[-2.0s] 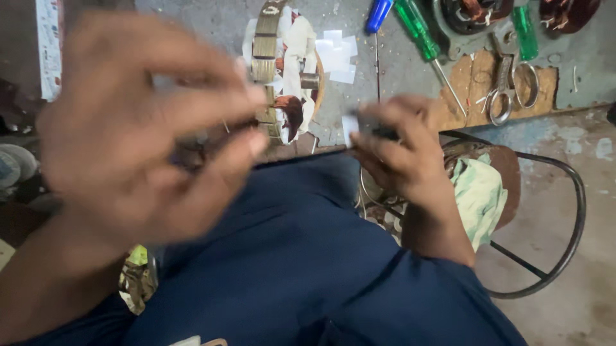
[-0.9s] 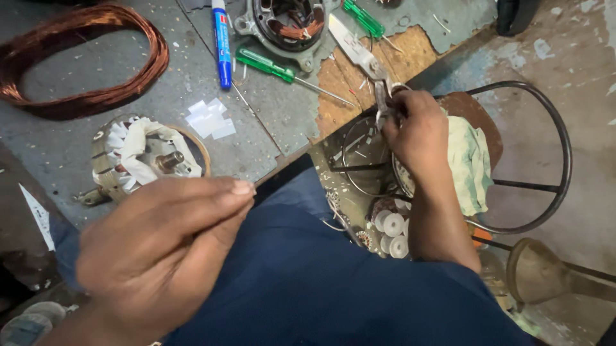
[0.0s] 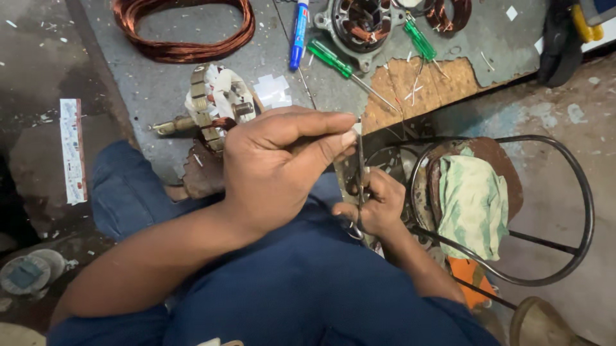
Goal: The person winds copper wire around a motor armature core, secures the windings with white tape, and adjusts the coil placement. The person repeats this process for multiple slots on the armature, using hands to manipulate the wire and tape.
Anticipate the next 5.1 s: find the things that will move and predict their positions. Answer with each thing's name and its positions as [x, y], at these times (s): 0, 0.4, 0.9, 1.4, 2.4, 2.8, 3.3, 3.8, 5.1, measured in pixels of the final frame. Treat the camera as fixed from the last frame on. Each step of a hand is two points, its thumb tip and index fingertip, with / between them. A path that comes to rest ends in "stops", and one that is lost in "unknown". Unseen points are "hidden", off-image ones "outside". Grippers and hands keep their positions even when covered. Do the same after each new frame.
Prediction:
small white insulation paper piece: [357, 128] [363, 128] [356, 145] [367, 173] [329, 135] [307, 113] [290, 107] [282, 109] hidden
steel scissors: [361, 173] [363, 174] [429, 125] [441, 51] stops
slotted motor armature with shaft and white insulation: [217, 106] [217, 106] [217, 106] [217, 106] [217, 106] [225, 126] [216, 120] [206, 120] [222, 119]
left hand: [340, 140]/[344, 123] [345, 143]/[350, 127] [331, 156]/[342, 145] [347, 182]/[369, 164] [293, 181]/[261, 155] [283, 163]/[243, 136] [274, 153]/[236, 125] [253, 149]/[236, 125] [251, 158]/[228, 130]
right hand: [329, 212]/[357, 184] [330, 203]/[353, 179] [415, 167]/[431, 170] [405, 119]/[409, 98] [329, 144]/[329, 132] [309, 119]/[312, 107] [290, 110]/[297, 99] [278, 116]/[290, 104] [295, 126]/[267, 117]

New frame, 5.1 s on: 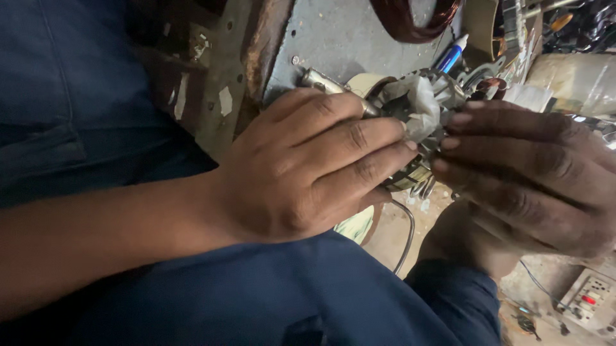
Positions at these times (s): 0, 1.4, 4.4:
slotted motor armature with shaft and white insulation: [416, 125] [460, 156] [452, 106]
large bundle of copper wire coils: [416, 14] [416, 14] outside
left hand: [387, 198]/[407, 145] [451, 107]/[430, 86] outside
right hand: [442, 206]/[436, 171] [400, 210]/[524, 160] outside

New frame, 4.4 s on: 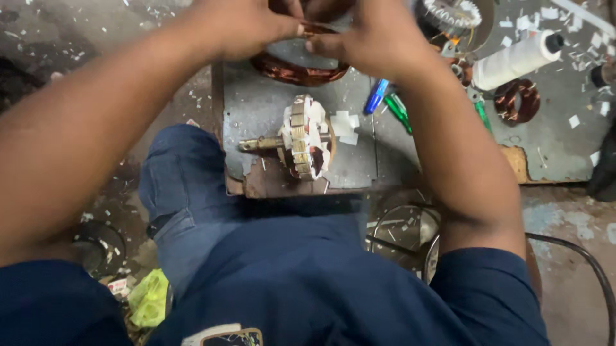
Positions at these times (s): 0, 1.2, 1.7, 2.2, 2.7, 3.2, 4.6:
slotted motor armature with shaft and white insulation: [304, 137] [304, 137] [304, 137] [304, 137] [304, 137] [304, 137] [304, 150]
long copper wire coil loop: [313, 34] [279, 58] [310, 103] [322, 107] [328, 107] [327, 105] [344, 137]
large bundle of copper wire coils: [300, 53] hidden [256, 77] stops
left hand: [303, 30]/[299, 25] [292, 87]/[280, 72] [277, 144]/[271, 130] [273, 142]/[272, 133] [274, 146]/[272, 137] [274, 120]/[263, 106] [284, 130]/[285, 114]
right hand: [317, 43]/[325, 7] [296, 16]/[295, 36] [363, 67]/[364, 91] [312, 149]/[308, 129] [311, 138]/[306, 130] [319, 139]/[319, 122] [302, 193]/[303, 110]

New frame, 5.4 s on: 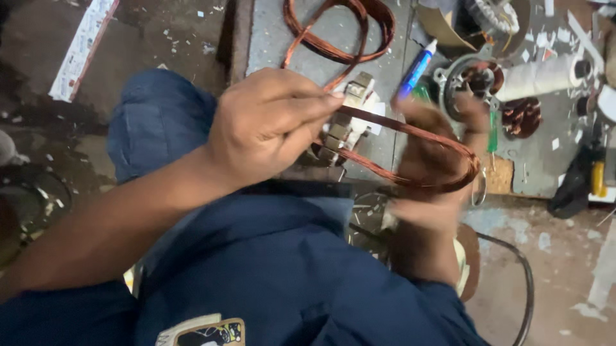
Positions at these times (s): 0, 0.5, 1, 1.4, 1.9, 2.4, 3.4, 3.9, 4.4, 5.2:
slotted motor armature with shaft and white insulation: [348, 120] [348, 120] [348, 120] [348, 120] [348, 120] [353, 104] [361, 104] [350, 102] [347, 89] [330, 124]
long copper wire coil loop: [395, 146] [380, 136] [370, 138] [369, 141] [376, 139] [406, 151] [403, 155] [406, 145] [425, 135] [330, 104]
left hand: [326, 108]/[338, 95] [325, 115]/[333, 104] [319, 111]/[321, 99] [314, 122]/[325, 103] [327, 140]/[333, 113] [355, 141]/[355, 132] [357, 141]/[355, 134] [349, 141]/[348, 134] [349, 137]/[391, 97] [282, 138]/[296, 117]
right hand: [416, 178]/[460, 92] [387, 145]/[405, 122] [362, 127]/[366, 116] [359, 136]/[364, 113] [354, 148]/[377, 124] [421, 144]/[434, 108] [468, 162]/[441, 139] [486, 197]/[489, 161] [406, 148]/[387, 140] [341, 143]/[363, 130]

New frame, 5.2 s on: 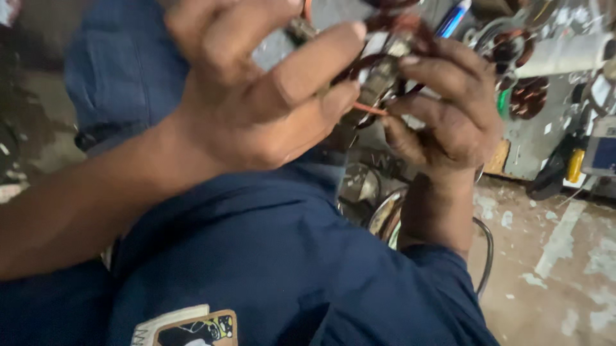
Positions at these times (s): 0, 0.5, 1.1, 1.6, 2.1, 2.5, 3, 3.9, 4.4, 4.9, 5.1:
slotted motor armature with shaft and white insulation: [380, 77] [380, 77] [380, 77] [380, 77] [380, 77] [380, 77] [380, 77] [370, 80] [381, 83] [375, 87] [375, 95]
long copper wire coil loop: [395, 62] [384, 68] [389, 76] [400, 89] [404, 103] [399, 108] [394, 115] [379, 135] [394, 139] [395, 140] [384, 134]
left hand: [306, 98]/[330, 73] [305, 106]/[323, 77] [326, 65]/[332, 49] [336, 66]/[365, 46] [339, 71]/[367, 63] [339, 71]/[376, 61] [340, 69]/[358, 58] [347, 117]/[362, 83] [365, 138]/[395, 87] [353, 122]/[382, 95] [344, 135]/[384, 88]
right hand: [371, 112]/[399, 99] [375, 116]/[400, 120] [383, 137]/[378, 125] [461, 121]/[482, 34] [464, 81]/[456, 92] [421, 103]/[428, 95] [409, 99]/[416, 89] [385, 108]/[416, 107] [390, 132]/[407, 123] [420, 160]/[413, 157] [413, 161]/[409, 159]

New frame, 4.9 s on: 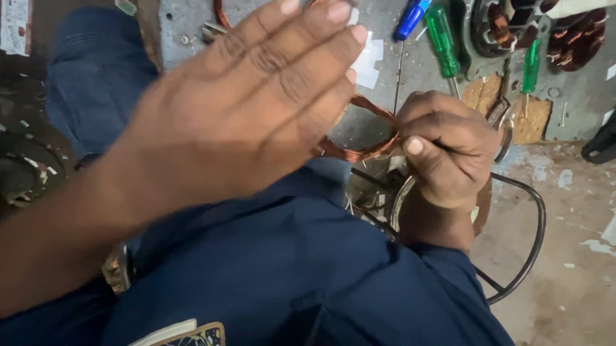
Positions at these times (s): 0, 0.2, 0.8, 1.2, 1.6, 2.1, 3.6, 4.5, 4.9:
slotted motor armature with shaft and white insulation: [322, 62] [325, 72] [328, 70] [323, 73] [324, 73] [295, 77] [256, 46] hidden hidden
long copper wire coil loop: [358, 127] [346, 121] [343, 124] [347, 122] [342, 127] [336, 129] [271, 29] hidden hidden
left hand: [303, 110]/[331, 73] [299, 125]/[330, 63] [300, 139]/[326, 63] [299, 134]/[322, 67] [287, 120]/[323, 66] [286, 125]/[318, 68] [245, 88]/[291, 110] [287, 93]/[308, 65] [316, 78]/[344, 28]
right hand: [406, 143]/[401, 139] [400, 144]/[397, 141] [411, 149]/[395, 144] [385, 157]/[399, 158] [383, 158]/[400, 130] [448, 164]/[384, 144] [326, 66]/[351, 31] [349, 97]/[375, 68] [322, 111]/[343, 80]

